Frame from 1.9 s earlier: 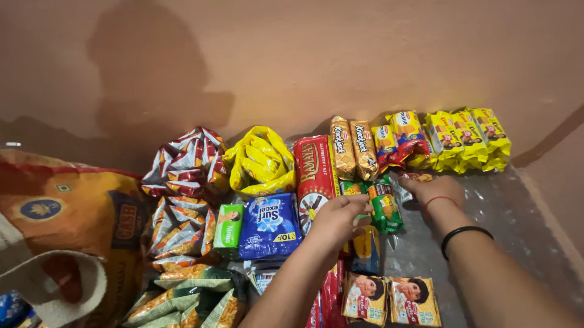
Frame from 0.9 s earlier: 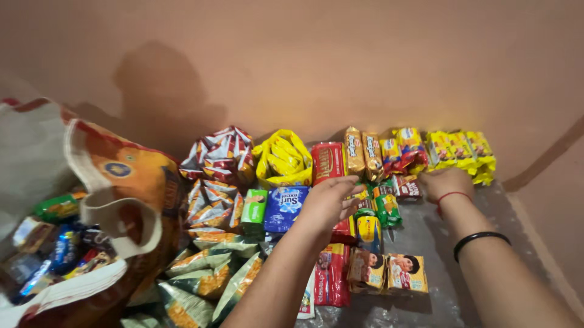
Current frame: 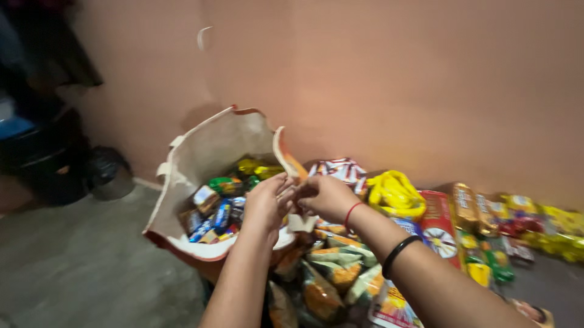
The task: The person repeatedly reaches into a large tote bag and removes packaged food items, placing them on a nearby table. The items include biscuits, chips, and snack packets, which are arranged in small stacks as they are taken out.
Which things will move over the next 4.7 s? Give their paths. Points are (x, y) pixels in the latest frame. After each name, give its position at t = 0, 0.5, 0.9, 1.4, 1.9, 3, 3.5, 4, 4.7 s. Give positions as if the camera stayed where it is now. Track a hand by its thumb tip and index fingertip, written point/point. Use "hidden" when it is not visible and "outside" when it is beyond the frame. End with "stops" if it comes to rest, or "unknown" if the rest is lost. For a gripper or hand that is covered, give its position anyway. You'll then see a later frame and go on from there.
dark brown chocolate biscuit pack: hidden (251, 211) (249, 213) (249, 212) (249, 196) (543, 237) outside (549, 280) (511, 283)
left hand: (279, 176)/(287, 174) (230, 215)/(238, 208) (227, 222)/(225, 214) (227, 224)/(227, 218) (227, 217)/(231, 211) (452, 226)/(452, 225) (479, 243)/(477, 245) (483, 244)/(480, 248) (472, 245)/(470, 249)
right hand: (303, 202)/(300, 196) (270, 222)/(268, 215) (260, 224)/(260, 216) (251, 225)/(261, 216) (251, 206)/(262, 209) (535, 243)/(522, 244) (573, 279)/(571, 286) (533, 284)/(543, 299) (499, 291)/(519, 303)

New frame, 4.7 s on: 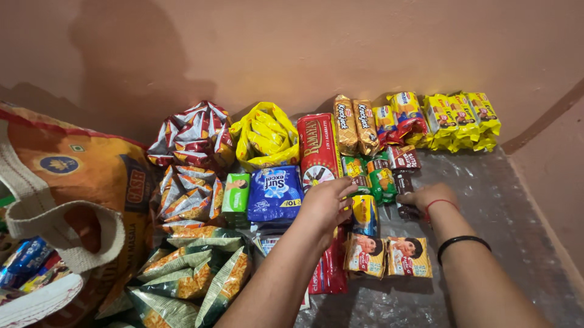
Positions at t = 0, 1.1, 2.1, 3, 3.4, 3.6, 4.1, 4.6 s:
dark brown chocolate biscuit pack: (405, 194) hidden hidden hidden hidden hidden (404, 207) (404, 207)
golden Krackjack biscuit pack: (58, 222) (58, 222) (58, 222) (113, 195) (35, 212) outside outside (254, 219)
left hand: (348, 181)/(352, 181) (194, 164)/(214, 149) (26, 252)/(34, 237) (50, 253)/(66, 239) (37, 249)/(48, 238) (12, 241)/(42, 231) (57, 233)/(97, 218) (264, 195)/(273, 182)
right hand: (398, 200)/(417, 205) (239, 187)/(248, 165) (120, 239)/(126, 231) (136, 219)/(143, 205) (72, 223)/(89, 204) (2, 252)/(24, 228) (82, 254)/(69, 247) (263, 246)/(290, 196)

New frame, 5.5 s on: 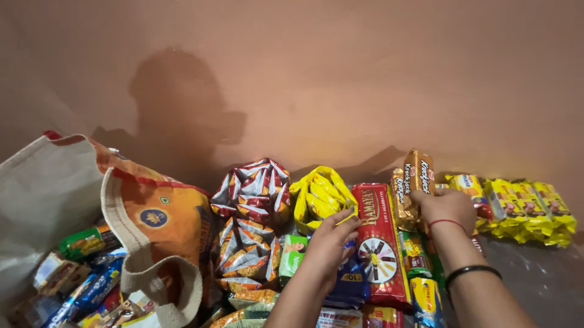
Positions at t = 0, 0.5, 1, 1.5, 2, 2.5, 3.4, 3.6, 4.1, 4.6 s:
golden Krackjack biscuit pack: (421, 180) (409, 185) (409, 183) stops
small Parle-G biscuit pack: (59, 275) (59, 275) (59, 275) (59, 275) (59, 275) (59, 275) (63, 255) (63, 258) (16, 279) outside
left hand: (352, 220)/(351, 215) (341, 225)/(344, 220) (339, 223)/(341, 219) (333, 218)/(335, 210) (204, 195)/(213, 179) (27, 263)/(48, 240) (23, 292)/(31, 273) (25, 292)/(36, 272) (15, 298)/(35, 272) (87, 315)/(113, 282)
right hand: (413, 195)/(425, 203) (403, 200)/(420, 201) (392, 196)/(425, 201) (395, 184)/(428, 176) (252, 180)/(262, 173) (106, 260)/(109, 248) (87, 269)/(69, 253) (84, 266)/(71, 256) (25, 284)/(62, 252) outside/(97, 281)

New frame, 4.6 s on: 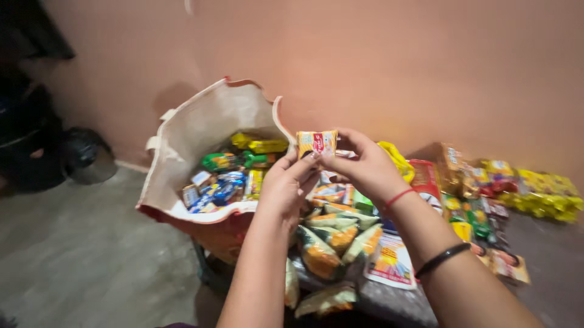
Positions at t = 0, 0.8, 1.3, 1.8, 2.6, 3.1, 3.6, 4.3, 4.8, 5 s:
small Parle-G biscuit pack: (317, 145) outside outside (520, 312) (479, 301) stops
left hand: (311, 154)/(313, 147) (500, 247)/(485, 210) (465, 245)/(462, 220) (448, 274)/(450, 276) (436, 274)/(431, 276) (432, 265)/(430, 267) (428, 232)/(431, 231) (253, 158)/(248, 153) (209, 177)/(199, 173) (204, 180)/(203, 173)
right hand: (323, 153)/(327, 133) outside outside outside/(512, 302) (477, 311)/(489, 293) (494, 309)/(497, 302) (498, 262)/(505, 253) (286, 174)/(285, 166) (265, 193)/(264, 186) (253, 185)/(244, 176)

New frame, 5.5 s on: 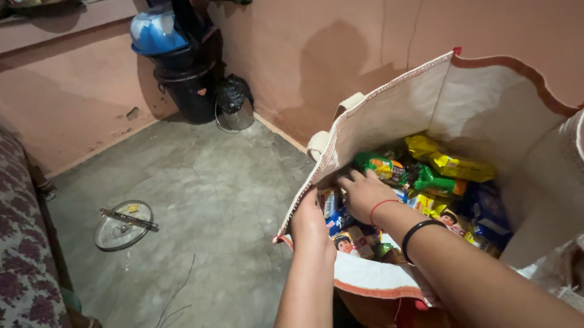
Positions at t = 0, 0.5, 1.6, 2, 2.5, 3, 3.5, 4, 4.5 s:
small Parle-G biscuit pack: (343, 185) (344, 188) (435, 191) outside hidden outside outside outside hidden
left hand: (312, 185)/(321, 178) (321, 183)/(332, 179) (408, 196)/(412, 198) outside unknown
right hand: (348, 198)/(338, 179) (352, 194)/(343, 184) (449, 185)/(457, 172) outside unknown

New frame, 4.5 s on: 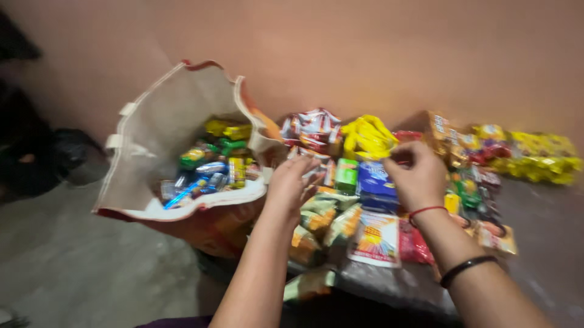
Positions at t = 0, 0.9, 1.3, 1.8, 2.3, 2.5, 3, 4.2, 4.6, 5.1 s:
small Parle-G biscuit pack: hidden hidden (171, 186) (178, 177) (215, 150) (262, 152) (431, 191) (441, 264) (438, 263) (445, 263)
left hand: (306, 161)/(310, 159) (153, 181)/(153, 177) (129, 190)/(143, 187) (141, 184)/(156, 183) (191, 154)/(206, 156) (242, 149)/(259, 148) (394, 169)/(396, 169) (409, 227)/(402, 232) (409, 228)/(403, 233) (379, 197)/(384, 194)
right hand: (384, 161)/(395, 155) (169, 185)/(165, 175) (169, 189)/(162, 177) (179, 186)/(184, 168) (228, 157)/(232, 137) (278, 165)/(277, 134) (460, 183)/(456, 185) (451, 268)/(454, 262) (449, 270)/(455, 265) (458, 239)/(466, 245)

